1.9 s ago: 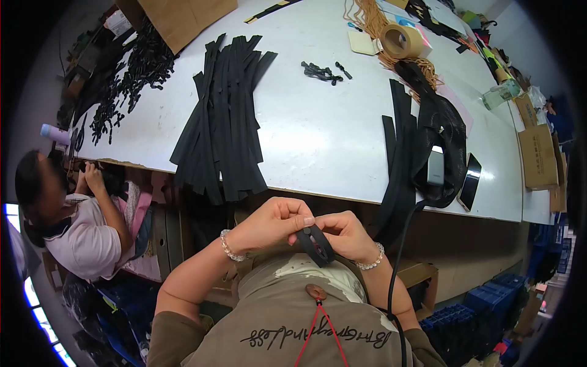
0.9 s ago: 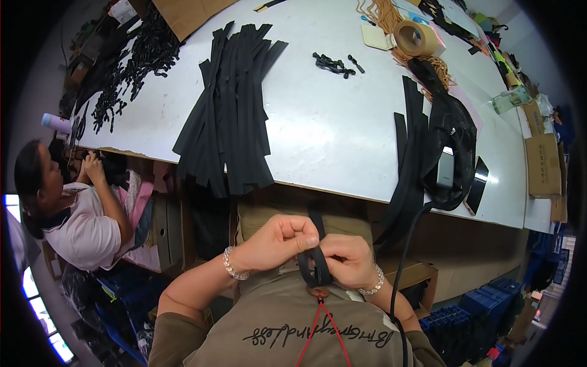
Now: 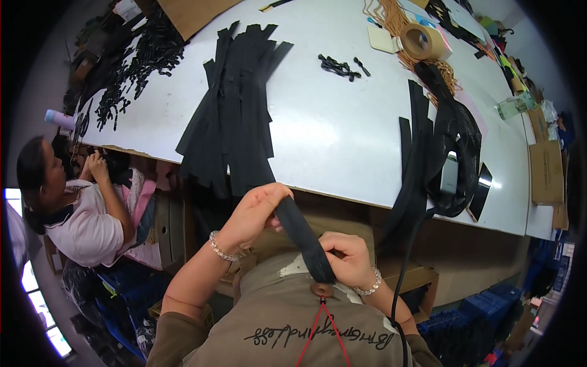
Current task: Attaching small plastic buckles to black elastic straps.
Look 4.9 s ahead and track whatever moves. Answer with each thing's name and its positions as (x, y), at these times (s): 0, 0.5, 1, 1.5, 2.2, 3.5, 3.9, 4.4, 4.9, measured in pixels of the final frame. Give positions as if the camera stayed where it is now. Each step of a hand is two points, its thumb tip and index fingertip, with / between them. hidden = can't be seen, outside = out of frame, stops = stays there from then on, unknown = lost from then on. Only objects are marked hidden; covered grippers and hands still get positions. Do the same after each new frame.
black fabric strap: (305, 239) (314, 236) (321, 231) (332, 218) (335, 234) (331, 248) (328, 249) stops
left hand: (286, 192)/(293, 203) (310, 213)/(320, 210) (321, 227)/(327, 207) (332, 247)/(338, 210) (326, 271)/(332, 209) (343, 242)/(347, 215) (339, 243)/(345, 217) (341, 238)/(344, 217) (340, 237)/(339, 217)
right hand: (320, 256)/(313, 256) (320, 244)/(315, 244) (326, 240)/(322, 238) (337, 225)/(334, 222) (347, 209)/(344, 206) (346, 221)/(343, 215) stops

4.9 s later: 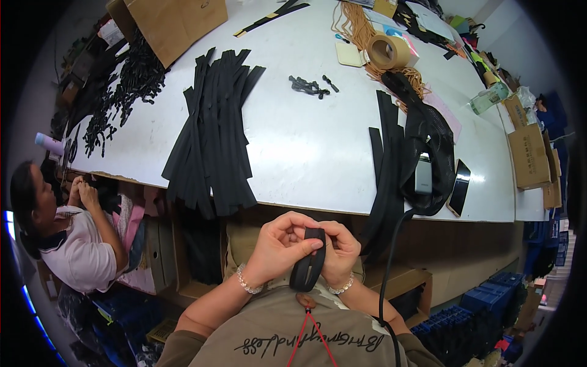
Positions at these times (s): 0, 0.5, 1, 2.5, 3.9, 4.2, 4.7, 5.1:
black fabric strap: (309, 261) (307, 262) (308, 263) (288, 288) (305, 291) (303, 293) (297, 297) (313, 295)
left hand: (320, 245)/(317, 226) (316, 247)/(311, 227) (317, 247)/(317, 232) (301, 272)/(299, 268) (320, 274)/(321, 268) (317, 279)/(312, 268) (308, 282)/(305, 271) (324, 280)/(323, 270)
right hand: (321, 231)/(319, 227) (319, 235)/(317, 227) (320, 237)/(319, 234) (309, 272)/(306, 263) (326, 269)/(324, 261) (326, 270)/(324, 265) (321, 276)/(310, 273) (330, 273)/(328, 269)

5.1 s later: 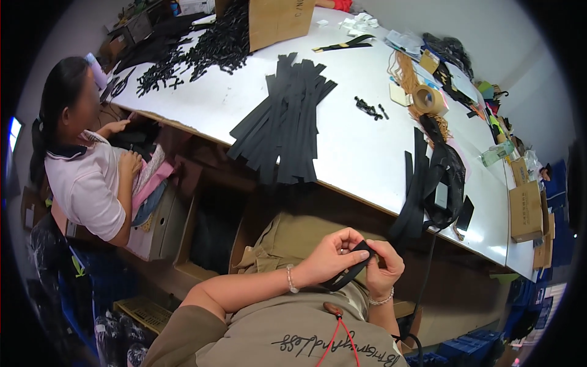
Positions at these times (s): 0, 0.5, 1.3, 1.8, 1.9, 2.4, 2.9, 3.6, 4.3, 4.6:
black fabric strap: (350, 271) (347, 272) (346, 276) (357, 278) (356, 282) (355, 279) (358, 261) (338, 276) (342, 280) (349, 270)
left hand: (364, 255)/(363, 247) (363, 252)/(361, 246) (362, 254)/(360, 249) (368, 258)/(366, 253) (367, 264)/(364, 259) (359, 267)/(356, 261) (362, 262)/(361, 256) (347, 266)/(348, 261) (354, 271)/(352, 269) (361, 260)/(359, 258)
right hand: (368, 252)/(370, 244) (366, 249)/(366, 243) (364, 253)/(364, 245) (371, 257)/(370, 248) (370, 261)/(370, 252) (363, 265)/(365, 256) (369, 260)/(369, 252) (350, 267)/(348, 256) (355, 273)/(354, 263) (362, 262)/(363, 253)

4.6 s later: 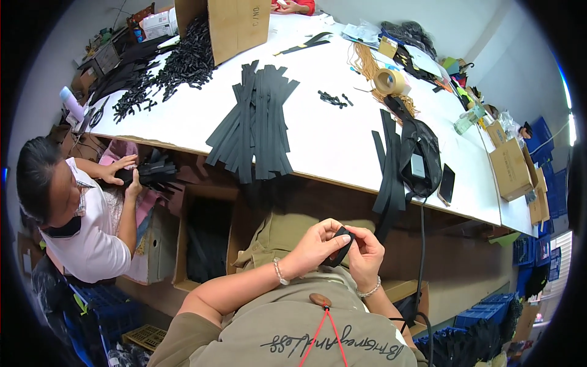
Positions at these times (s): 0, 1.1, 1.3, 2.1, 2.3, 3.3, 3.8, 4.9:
black fabric strap: (338, 250) (340, 256) (335, 250) (334, 209) (335, 207) (339, 204) (337, 202) (336, 200)
small black plastic buckle: hidden hidden hidden (343, 201) hidden hidden hidden (342, 189)
left hand: (348, 237)/(346, 236) (348, 244)/(348, 240) (341, 240)/(340, 237) (336, 212)/(329, 207) (333, 210)/(329, 204) (340, 207)/(338, 204) (338, 201)/(336, 198) (333, 205)/(333, 197)
right hand: (350, 240)/(348, 230) (351, 244)/(348, 235) (342, 241)/(341, 231) (346, 205)/(347, 192) (345, 202)/(343, 193) (346, 196)/(344, 194) (349, 194)/(346, 187) (344, 202)/(351, 188)

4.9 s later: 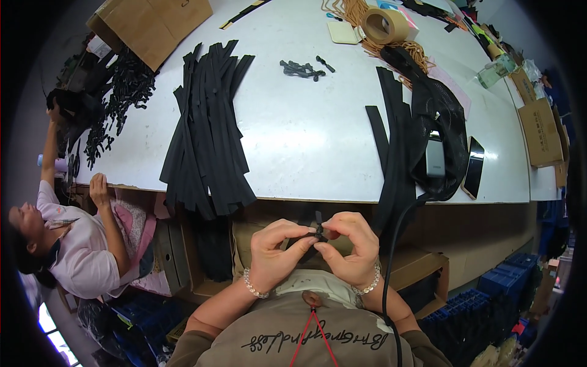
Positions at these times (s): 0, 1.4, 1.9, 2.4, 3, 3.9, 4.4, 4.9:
black fabric strap: (312, 239) (303, 236) (300, 234) (298, 230) (304, 230) (296, 230) (296, 231) (303, 231)
small black plastic buckle: (319, 226) (306, 211) (307, 211) (307, 218) (308, 220) (304, 217) (304, 219) (301, 221)
left hand: (312, 240)/(310, 232) (301, 215)/(303, 213) (302, 211)/(304, 209) (302, 212)/(304, 210) (300, 230)/(302, 225) (298, 212)/(302, 210) (298, 215)/(299, 212) (296, 234)/(295, 232)
right hand: (322, 243)/(331, 225) (314, 215)/(312, 216) (313, 211)/(312, 211) (318, 209)/(317, 209) (314, 233)/(316, 226) (312, 211)/(311, 210) (310, 210)/(310, 210) (311, 231)/(313, 226)

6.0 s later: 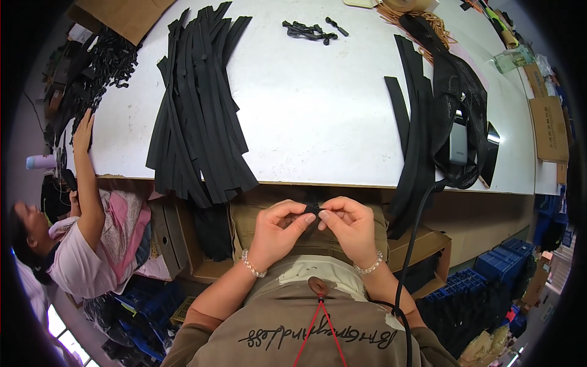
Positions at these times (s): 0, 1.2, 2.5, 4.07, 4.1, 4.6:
left hand: (312, 219)/(310, 213) outside (309, 204)/(310, 198) (306, 226)/(302, 220) (306, 226)/(302, 220) (307, 217)/(306, 215)
right hand: (324, 214)/(322, 211) (327, 195)/(324, 195) (318, 205)/(317, 201) (319, 223)/(320, 221) (319, 223)/(320, 220) (319, 214)/(317, 212)

